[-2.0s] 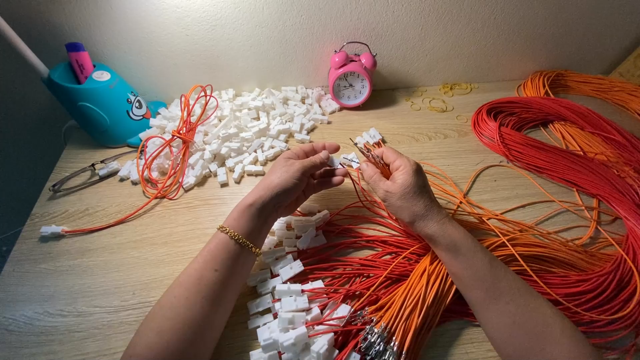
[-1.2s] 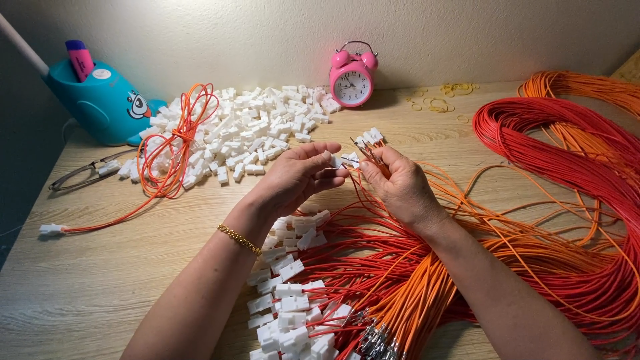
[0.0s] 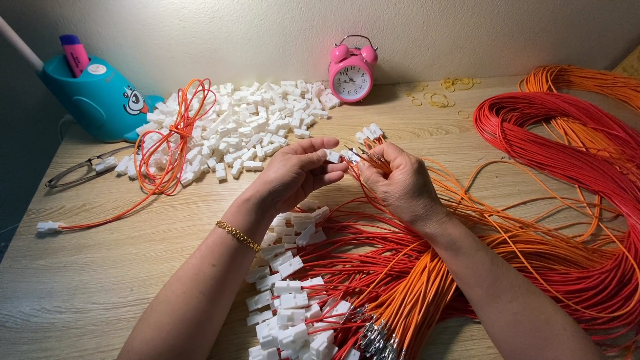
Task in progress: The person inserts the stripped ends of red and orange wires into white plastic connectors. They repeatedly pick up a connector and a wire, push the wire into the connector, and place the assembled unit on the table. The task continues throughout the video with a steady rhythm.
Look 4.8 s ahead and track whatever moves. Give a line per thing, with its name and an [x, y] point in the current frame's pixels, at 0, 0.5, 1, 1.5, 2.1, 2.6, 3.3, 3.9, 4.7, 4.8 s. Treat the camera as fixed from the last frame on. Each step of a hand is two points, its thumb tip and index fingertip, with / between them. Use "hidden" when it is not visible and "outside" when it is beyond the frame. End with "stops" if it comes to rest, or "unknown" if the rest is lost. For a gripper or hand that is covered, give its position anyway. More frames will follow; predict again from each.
left hand: [325, 153]/[336, 143] [329, 143]/[333, 141] [326, 147]/[326, 139] [328, 153]/[328, 140] [329, 153]/[331, 139] [334, 153]/[334, 137] [340, 157]/[341, 142] [333, 151]/[338, 141] stops

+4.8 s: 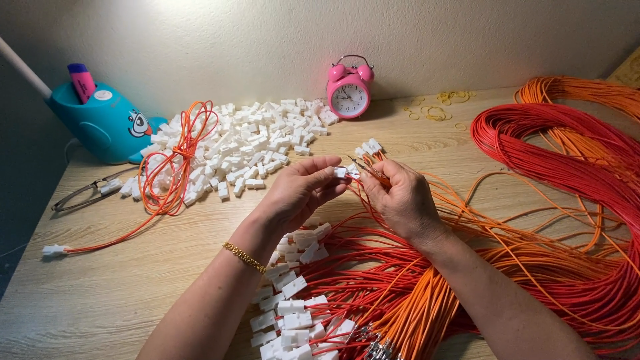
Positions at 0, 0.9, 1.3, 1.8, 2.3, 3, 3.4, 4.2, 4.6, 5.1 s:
bunch of orange wires with metal tips: [374, 173] [374, 180] [370, 183] [372, 181] [373, 181] [394, 161] [371, 180] [364, 179] [359, 203] [355, 209]
white connector on red wire: [340, 172] [340, 173] [341, 177] [343, 174] [344, 175] [346, 200] [356, 228] [325, 224] hidden hidden
left hand: [333, 171]/[339, 161] [334, 170]/[338, 162] [336, 171]/[340, 164] [338, 171]/[341, 160] [338, 172]/[340, 162] [347, 199]/[351, 189] [348, 228]/[359, 221] [327, 206]/[331, 185] [328, 249]/[331, 225] [321, 240]/[325, 219]
right hand: [365, 174]/[369, 179] [363, 180]/[370, 177] [364, 186]/[367, 180] [364, 182]/[368, 175] [362, 181]/[370, 185] [375, 157]/[370, 171] [354, 178]/[360, 196] [361, 185]/[363, 192] [345, 216]/[351, 205] [347, 220]/[342, 215]

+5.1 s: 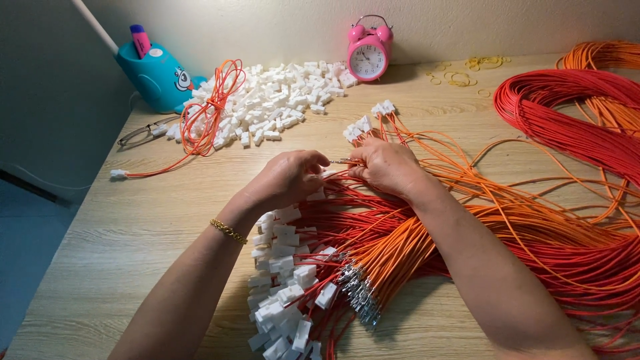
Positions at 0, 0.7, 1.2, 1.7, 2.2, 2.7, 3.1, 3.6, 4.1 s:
bunch of orange wires with metal tips: [358, 161] [370, 142] [381, 125] [383, 129] [387, 128] [387, 127] [380, 130] [379, 131] [387, 120]
white connector on red wire: hidden [332, 130] [337, 129] [340, 132] [338, 130] [341, 130] [346, 132] [348, 133] [332, 129]
left hand: [320, 182]/[327, 165] [340, 133]/[336, 114] [333, 130]/[335, 119] [339, 130]/[335, 125] [335, 128]/[333, 120] [335, 128]/[336, 121] [340, 127]/[340, 123] [345, 128]/[344, 126] [337, 122]/[337, 117]
right hand: [349, 170]/[346, 166] [360, 149]/[365, 154] [370, 124]/[372, 132] [365, 134]/[370, 138] [371, 140]/[374, 143] [372, 134]/[374, 135] [367, 135]/[372, 135] [363, 135]/[369, 134] [375, 118]/[375, 120]

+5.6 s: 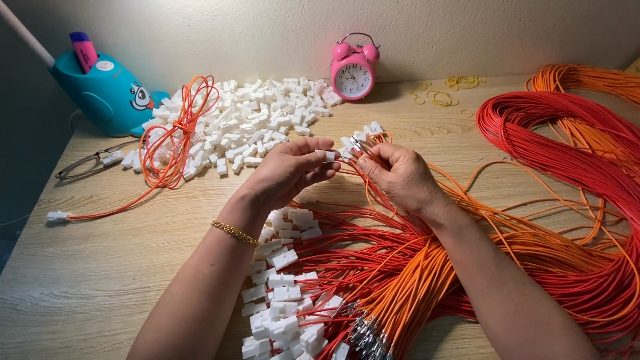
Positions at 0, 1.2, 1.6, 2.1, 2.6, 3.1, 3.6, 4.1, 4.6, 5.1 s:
bunch of orange wires with metal tips: [374, 156] [378, 152] [378, 153] [376, 152] [381, 151] stops
white connector on red wire: [330, 156] [345, 147] [347, 150] [347, 153] stops
left hand: [325, 154]/[331, 144] [339, 142]/[347, 136] [343, 147]/[351, 139] [345, 151]/[352, 143] [348, 150]/[353, 142] stops

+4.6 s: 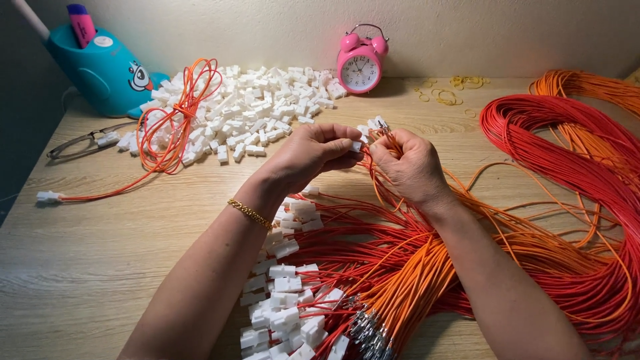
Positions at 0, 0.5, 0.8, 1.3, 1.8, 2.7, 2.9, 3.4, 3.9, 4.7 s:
bunch of orange wires with metal tips: [392, 143] [391, 143] [390, 143] [405, 139] [399, 141] [386, 146] [400, 136] [377, 151] stops
white connector on red wire: [357, 146] [358, 147] [357, 147] [346, 140] [349, 142] [361, 151] [358, 145] [340, 151] [340, 149] hidden
left hand: [353, 143]/[360, 137] [357, 145]/[362, 138] [356, 145]/[362, 137] [341, 136]/[348, 130] [344, 138]/[353, 131] [359, 147]/[364, 142] [355, 143]/[360, 135] [338, 156]/[338, 132] [321, 191]/[316, 185] [349, 158]/[353, 155]
right hand: [373, 149]/[375, 151] [374, 149]/[375, 151] [373, 150]/[375, 152] [383, 145]/[385, 150] [378, 148]/[381, 150] [372, 151]/[374, 155] [383, 129]/[380, 138] [364, 156]/[365, 166] [368, 163]/[370, 162] [362, 161]/[362, 163]

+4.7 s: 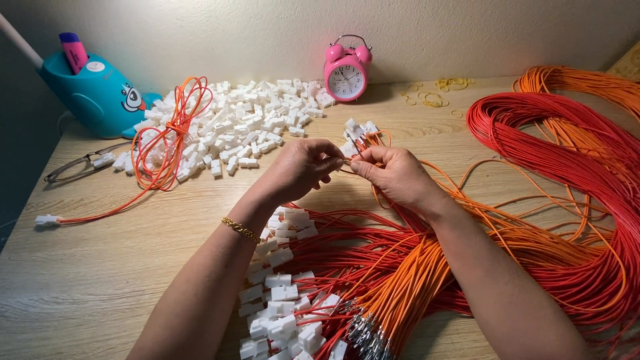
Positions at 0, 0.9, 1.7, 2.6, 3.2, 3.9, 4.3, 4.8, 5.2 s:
bunch of orange wires with metal tips: [364, 156] [367, 153] [375, 151] [376, 151] [373, 156] [371, 158] [370, 156] [370, 155] [373, 146]
white connector on red wire: [328, 160] [332, 158] [335, 153] [338, 157] [345, 163] [344, 163] [343, 163] [344, 163] [335, 156]
left hand: [338, 164]/[342, 161] [344, 159]/[343, 158] [331, 153]/[339, 144] [330, 148]/[339, 149] [342, 156]/[346, 155] [343, 159]/[346, 157] [342, 159]/[346, 157] [343, 159]/[346, 157] [333, 163]/[336, 142]
right hand: [351, 166]/[352, 168] [354, 159]/[361, 166] [364, 159]/[367, 160] [365, 160]/[368, 163] [360, 165]/[366, 169] [359, 166]/[364, 168] [358, 166]/[362, 168] [359, 167]/[361, 168] [365, 149]/[364, 153]

